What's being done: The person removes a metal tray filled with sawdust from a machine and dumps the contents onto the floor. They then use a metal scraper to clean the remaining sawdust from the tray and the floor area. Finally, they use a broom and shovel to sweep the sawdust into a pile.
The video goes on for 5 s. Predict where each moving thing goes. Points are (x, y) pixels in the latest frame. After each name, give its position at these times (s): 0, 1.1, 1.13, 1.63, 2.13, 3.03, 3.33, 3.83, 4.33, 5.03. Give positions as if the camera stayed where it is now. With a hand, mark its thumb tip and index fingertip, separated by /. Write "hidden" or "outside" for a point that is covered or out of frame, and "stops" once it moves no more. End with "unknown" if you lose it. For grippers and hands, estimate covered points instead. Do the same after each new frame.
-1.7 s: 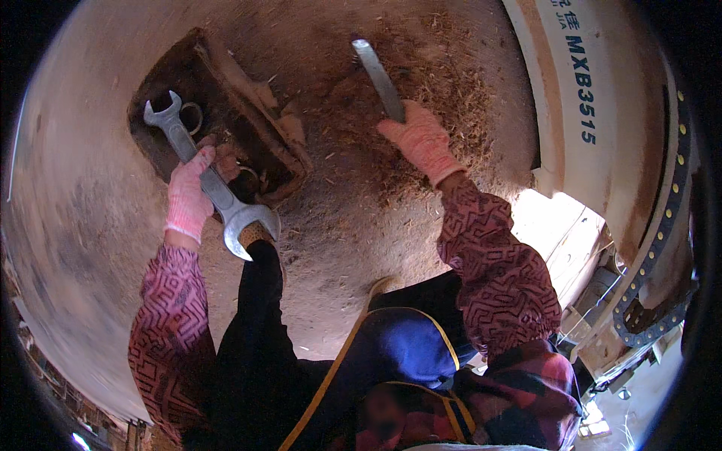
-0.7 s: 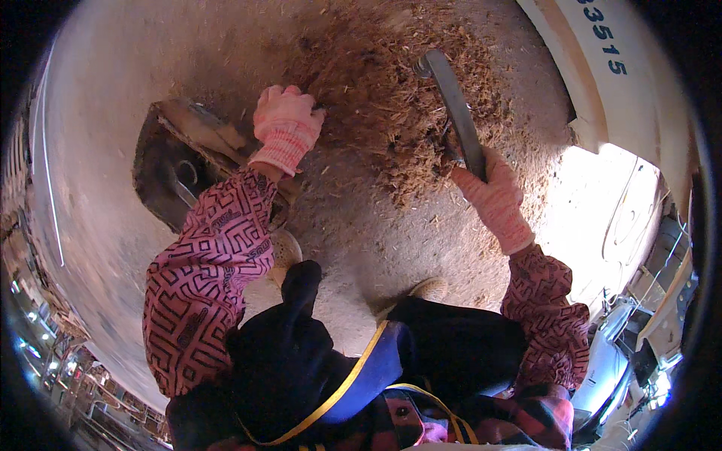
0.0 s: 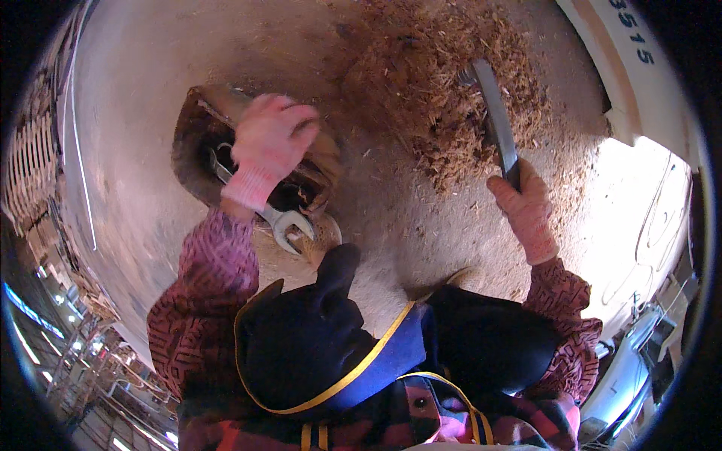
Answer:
flat-handled metal socket wrench: (501, 126) (498, 131) (499, 133) (468, 107) (492, 172) (494, 170) (455, 127) (510, 176) (486, 173) (475, 164)
thin metal ring: hidden hidden hidden hidden (403, 52) (326, 73) (228, 157) hidden hidden hidden
wide flat metal ring: hidden hidden hidden hidden hidden hidden hidden (440, 73) (448, 84) (447, 95)
left hand: (314, 127)/(308, 117) (322, 35)/(301, 40) (331, 31)/(311, 37) (330, 36)/(308, 36) (323, 113)/(320, 93) (323, 89)/(315, 65) (231, 171)/(222, 159) (427, 73)/(418, 67) (445, 94)/(430, 71) (441, 100)/(431, 75)
right hand: (491, 182)/(503, 171) (487, 189)/(504, 172) (489, 192)/(506, 175) (468, 159)/(484, 137) (490, 212)/(501, 199) (487, 214)/(497, 199) (464, 175)/(476, 157) (497, 218)/(506, 209) (476, 213)/(483, 202) (475, 206)/(484, 192)

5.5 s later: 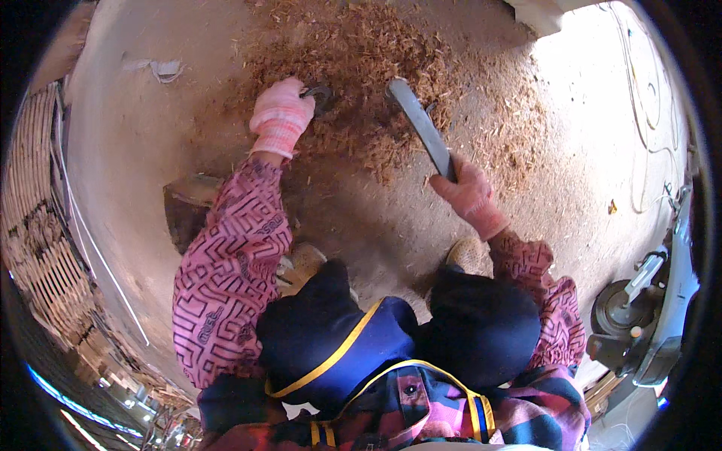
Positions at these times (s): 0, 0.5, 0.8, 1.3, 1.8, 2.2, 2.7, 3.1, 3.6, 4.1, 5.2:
flat-handled metal socket wrench: (429, 135) (437, 133) (449, 131) (450, 154) (478, 198) (481, 201) (485, 203) (478, 190) (492, 161) (467, 134) (499, 194)
wide flat metal ring: (317, 98) (188, 239) hidden hidden hidden hidden hidden hidden hidden hidden hidden
thick metal sleeve: hidden hidden hidden hidden (424, 127) (427, 158) (393, 176) (394, 196) (214, 239) hidden hidden
left hand: (305, 98)/(285, 91) (184, 241)/(179, 235) (207, 215)/(187, 202) (374, 115)/(375, 100) (397, 147)/(415, 107) (408, 174)/(417, 126) (394, 194)/(406, 144) (395, 200)/(409, 163) (226, 241)/(189, 226) (350, 141)/(354, 104) (413, 151)/(427, 112)
right hand: (431, 180)/(438, 161) (439, 180)/(438, 164) (447, 179)/(452, 167) (449, 197)/(450, 187) (468, 239)/(469, 224) (468, 236)/(469, 224) (473, 239)/(474, 228) (474, 234)/(475, 223) (478, 202)/(479, 193) (463, 180)/(468, 171) (484, 227)/(483, 219)

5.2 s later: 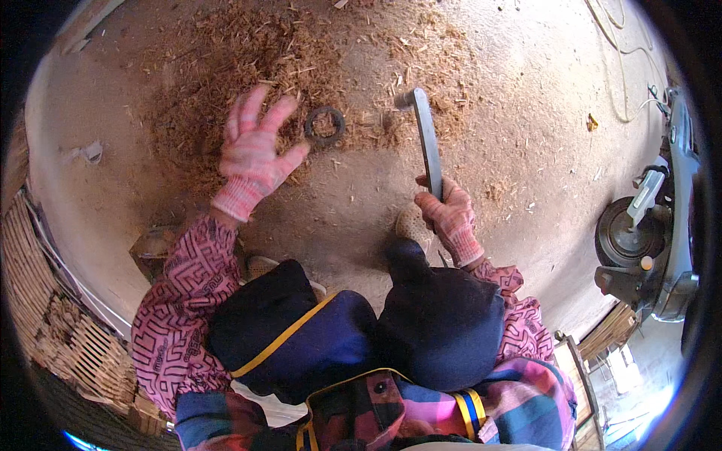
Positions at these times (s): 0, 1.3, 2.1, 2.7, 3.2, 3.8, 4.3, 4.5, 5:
flat-handled metal socket wrench: (430, 149) (277, 135) (410, 161) (400, 153) (310, 143) (298, 157) (277, 176) (334, 194) (334, 191)
dark metal ring: (325, 125) (172, 263) hidden hidden hidden hidden hidden hidden hidden
dark metal spacer: hidden hidden hidden (307, 204) (231, 233) (167, 261) hidden hidden hidden
left hand: (301, 143)/(296, 98) (180, 262)/(150, 253) (323, 171)/(332, 132) (308, 225)/(297, 189) (307, 227)/(301, 188) (172, 252)/(154, 247) (200, 173)/(193, 163) (208, 179)/(199, 159) (235, 186)/(226, 169)
right hand: (419, 194)/(420, 182) (311, 175)/(321, 154) (407, 212)/(408, 196) (400, 205)/(402, 188) (339, 187)/(344, 166) (325, 190)/(323, 189) (309, 208)/(308, 197) (364, 231)/(358, 220) (366, 234)/(360, 222)

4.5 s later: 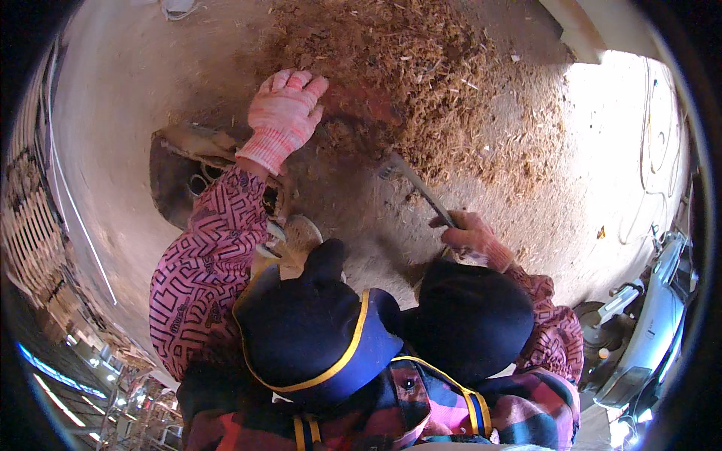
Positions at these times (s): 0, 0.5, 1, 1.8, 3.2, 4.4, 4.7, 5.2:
flat-handled metal socket wrench: (428, 194) (431, 191) (444, 195) (372, 158) (438, 197) (451, 183) (461, 178) (451, 183)
small metal spacer: hidden hidden (321, 156) (212, 191) hidden hidden hidden hidden
left hand: (316, 110)/(318, 85) (319, 135)/(320, 114) (322, 195)/(319, 177) (236, 189)/(216, 165) (309, 152)/(309, 140) (362, 127)/(358, 139) (379, 113)/(387, 123) (344, 83)/(349, 95)
right hand: (445, 237)/(434, 226) (445, 240)/(435, 228) (450, 243)/(442, 230) (398, 196)/(402, 184) (448, 247)/(440, 233) (454, 232)/(449, 218) (462, 225)/(454, 213) (456, 231)/(447, 219)

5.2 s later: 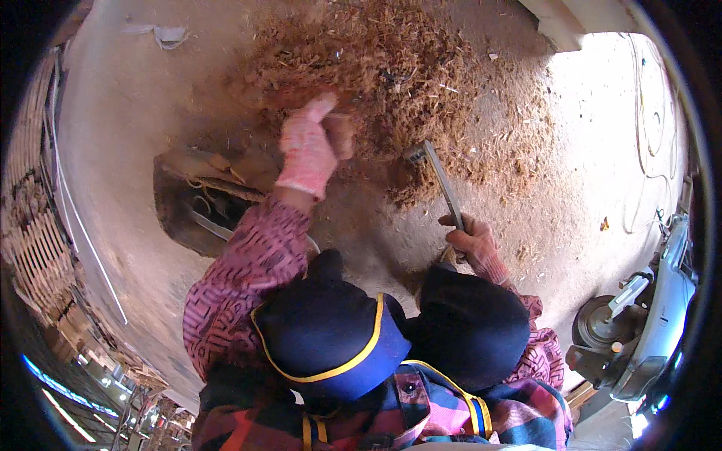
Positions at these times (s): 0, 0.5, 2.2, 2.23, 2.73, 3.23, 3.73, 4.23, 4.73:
flat-handled metal socket wrench: (447, 189) (453, 183) (468, 178) (464, 177) (460, 184) (460, 192) (453, 190) stops
flat orange plate: (305, 97) (295, 101) (225, 157) (221, 159) (212, 169) (216, 181) (229, 160) (227, 159) hidden
left hand: (333, 97)/(339, 108) (298, 129)/(271, 125) (183, 156)/(185, 144) (180, 157)/(182, 144) (177, 168)/(176, 163) (186, 183)/(180, 138) (198, 153)/(204, 146) (194, 157)/(208, 144) (254, 97)/(264, 87)
right hand: (454, 236)/(446, 226) (459, 232)/(450, 219) (473, 228)/(469, 212) (471, 228)/(467, 212) (468, 237)/(466, 220) (464, 246)/(460, 230) (456, 243)/(452, 226) stops

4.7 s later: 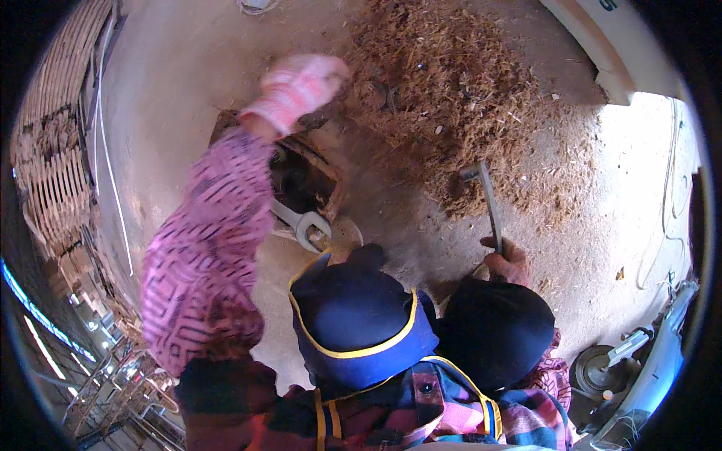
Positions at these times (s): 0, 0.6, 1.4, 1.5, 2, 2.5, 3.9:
thick metal collar: hidden (366, 93) (393, 107) (397, 108) (374, 103) (271, 196) hidden
left hand: (331, 83)/(341, 76) (352, 90)/(355, 75) (392, 100)/(378, 87) (395, 114)/(386, 98) (369, 112)/(365, 77) (269, 190)/(264, 172) (396, 104)/(398, 102)
right hand: (491, 261)/(486, 245) (489, 260)/(485, 244) (485, 259)/(482, 242) (487, 260)/(484, 243) (486, 259)/(483, 241) (485, 248)/(482, 232) (486, 245)/(481, 230)

